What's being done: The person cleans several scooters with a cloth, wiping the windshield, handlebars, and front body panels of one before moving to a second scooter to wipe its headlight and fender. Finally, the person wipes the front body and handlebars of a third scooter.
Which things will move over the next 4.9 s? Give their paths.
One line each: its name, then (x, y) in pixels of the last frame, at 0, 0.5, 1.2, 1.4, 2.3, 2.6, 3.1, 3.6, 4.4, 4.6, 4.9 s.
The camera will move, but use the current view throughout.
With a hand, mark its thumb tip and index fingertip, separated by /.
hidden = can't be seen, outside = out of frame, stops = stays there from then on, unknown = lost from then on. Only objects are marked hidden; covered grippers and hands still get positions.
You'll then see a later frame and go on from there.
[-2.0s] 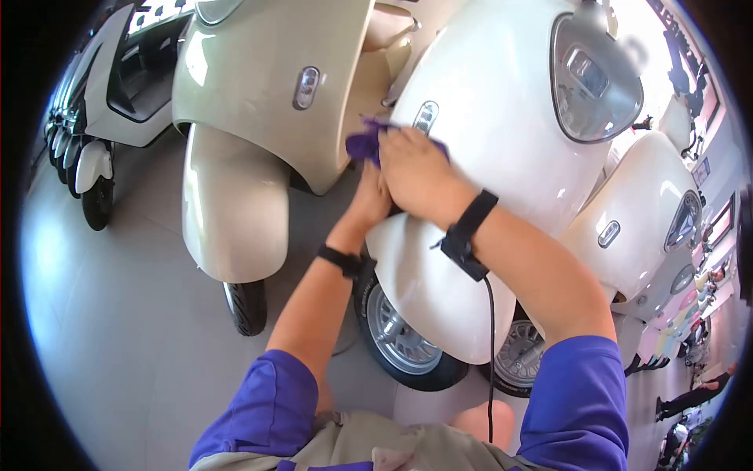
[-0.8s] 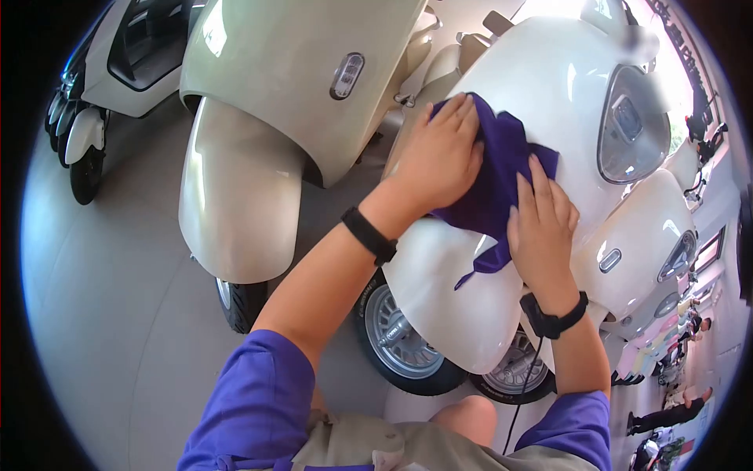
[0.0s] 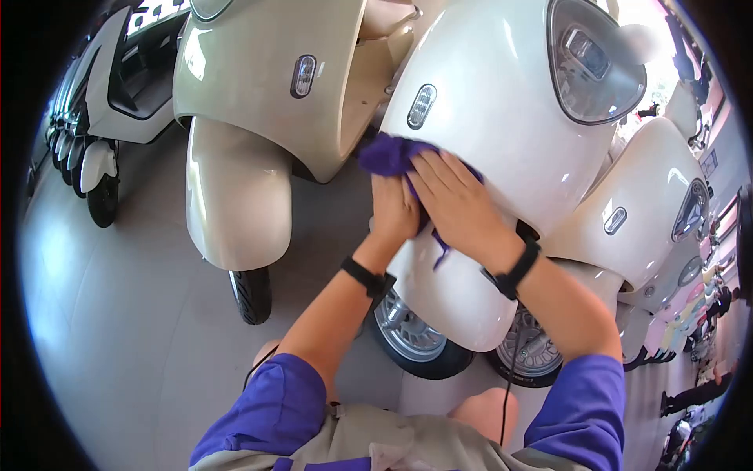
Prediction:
purple cleaning cloth: (406, 157) (553, 216) (559, 230) (575, 205) (448, 162) (489, 102) (561, 187) (462, 43) outside outside outside
left hand: (412, 175)/(401, 146) (536, 237)/(563, 213) (535, 248)/(567, 229) (554, 220)/(587, 194) (386, 170)/(399, 133) (464, 100)/(479, 58) (530, 207)/(543, 169) (449, 60)/(444, 29) outside outside outside
right hand: (427, 199)/(416, 170) (522, 243)/(548, 229) (533, 237)/(551, 227) (551, 219)/(577, 201) (451, 197)/(455, 178) (481, 139)/(482, 122) (542, 204)/(550, 182) (460, 67)/(453, 50) outside outside unknown

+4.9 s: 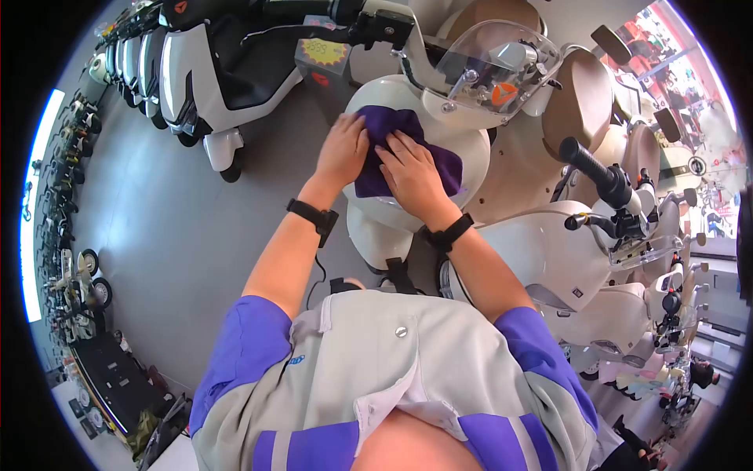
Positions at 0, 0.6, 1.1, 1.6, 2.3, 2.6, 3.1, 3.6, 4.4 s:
purple cleaning cloth: (394, 141) (383, 103) (409, 127) (431, 147) (514, 75) (507, 91) (523, 127) (595, 233) (636, 243)
left hand: (372, 142)/(370, 125) (372, 104)/(374, 78) (393, 138)/(413, 114) (406, 170)/(428, 146) (474, 91)/(507, 78) (476, 98)/(512, 84) (507, 122)/(531, 114) (579, 237)/(594, 233) (632, 231)/(643, 246)
right hand: (387, 170)/(381, 149) (372, 126)/(377, 103) (392, 154)/(414, 137) (415, 176)/(436, 160) (472, 104)/(512, 94) (469, 106)/(503, 101) (506, 138)/(536, 128) (582, 239)/(598, 230) (617, 246)/(634, 242)

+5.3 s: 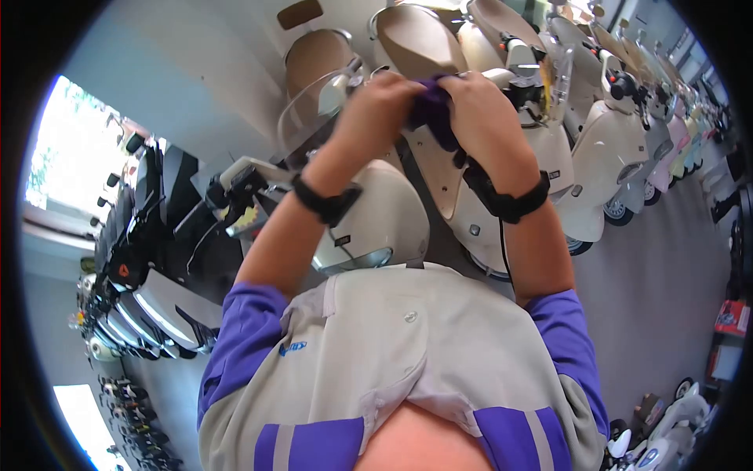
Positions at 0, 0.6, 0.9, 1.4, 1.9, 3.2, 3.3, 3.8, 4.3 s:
purple cleaning cloth: (433, 108) (320, 140) (328, 86) (322, 93) (322, 93) (314, 108) (317, 113) (317, 111) (310, 106)
left hand: (410, 107)/(426, 91) (303, 176)/(309, 152) (320, 132)/(324, 102) (311, 146)/(315, 116) (320, 147)/(321, 115) (321, 158)/(315, 126) (325, 164)/(318, 132) (317, 164)/(315, 138) (316, 154)/(311, 128)
right hand: (452, 98)/(448, 93) (317, 187)/(319, 152) (330, 115)/(343, 83) (327, 131)/(328, 100) (328, 123)/(329, 96) (329, 138)/(320, 111) (330, 140)/(321, 114) (331, 135)/(320, 110) (324, 132)/(313, 108)

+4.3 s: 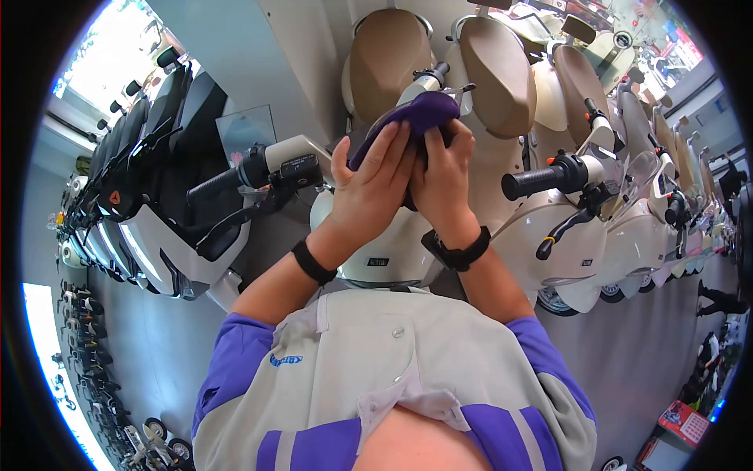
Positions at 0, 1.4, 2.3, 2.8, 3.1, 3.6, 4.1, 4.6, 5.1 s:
purple cleaning cloth: (414, 118) (430, 139) (341, 216) (378, 236) (398, 231) (435, 209) (438, 211) (368, 237) (317, 202)
left hand: (400, 176)/(407, 146) (409, 198)/(421, 167) (318, 238)/(328, 217) (354, 270)/(366, 252) (364, 261)/(382, 246) (409, 258)/(426, 233) (427, 264)/(441, 244) (361, 264)/(355, 241) (319, 223)/(318, 200)
right hand: (417, 155)/(419, 123) (419, 169)/(437, 134) (346, 258)/(343, 229) (392, 265)/(386, 251) (396, 258)/(391, 237) (439, 227)/(436, 204) (447, 215)/(460, 205) (379, 264)/(380, 247) (317, 232)/(313, 213)

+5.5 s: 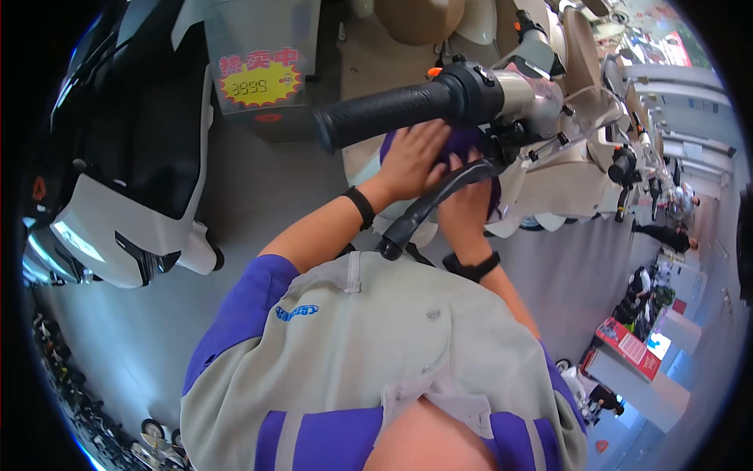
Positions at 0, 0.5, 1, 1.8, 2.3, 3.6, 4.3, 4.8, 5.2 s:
purple cleaning cloth: (456, 147) (428, 181) (512, 176) (525, 188) (479, 186) (421, 72) (486, 59) (548, 52) (533, 70)
left hand: (440, 164)/(446, 128) (407, 203)/(414, 178) (506, 212)/(522, 189) (497, 221)/(516, 201) (478, 219)/(490, 202) (425, 157)/(429, 143) (481, 60)/(497, 64) (542, 52)/(546, 56) (543, 52)/(551, 53)
right hand: (447, 178)/(454, 157) (431, 221)/(424, 200) (510, 203)/(525, 188) (516, 211)/(527, 189) (455, 186)/(468, 178) (458, 125)/(456, 107) (516, 78)/(525, 83) (565, 68)/(562, 64) (569, 63)/(562, 49)

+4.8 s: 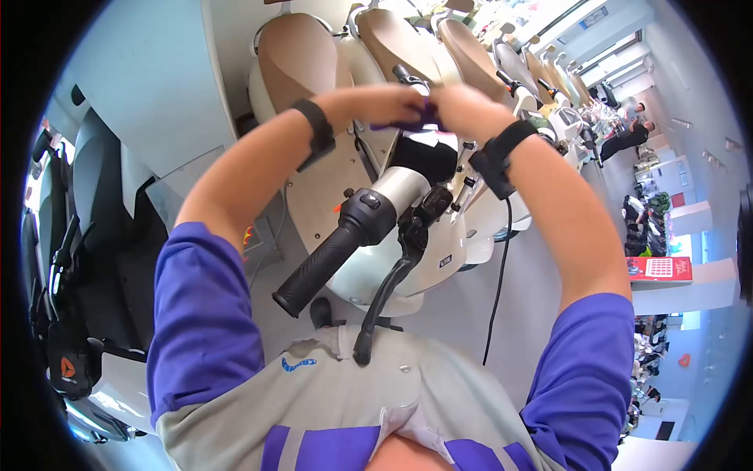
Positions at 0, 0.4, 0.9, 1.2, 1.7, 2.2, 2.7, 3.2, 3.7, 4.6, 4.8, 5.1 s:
purple cleaning cloth: (421, 114) (416, 139) (369, 151) (390, 167) (530, 269) (459, 262) (435, 255) (366, 256) (346, 262) (450, 241) (460, 229) (439, 262)
left hand: (414, 121)/(421, 120) (416, 120)/(424, 113) (367, 125)/(378, 123) (317, 158)/(307, 109) (500, 293)/(507, 289) (456, 299)/(459, 285) (431, 295)/(424, 275) (391, 294)/(379, 276) (358, 294)/(350, 288) (435, 283)/(440, 266) (471, 254)/(475, 243) (435, 290)/(441, 274)
right hand: (442, 117)/(439, 114) (442, 113)/(432, 103) (399, 126)/(390, 121) (418, 104)/(401, 77) (538, 255)/(548, 250) (465, 259)/(475, 241) (438, 265)/(440, 247) (374, 280)/(371, 271) (342, 289)/(335, 281) (455, 265)/(459, 245) (457, 244)/(457, 224) (437, 272)/(441, 255)

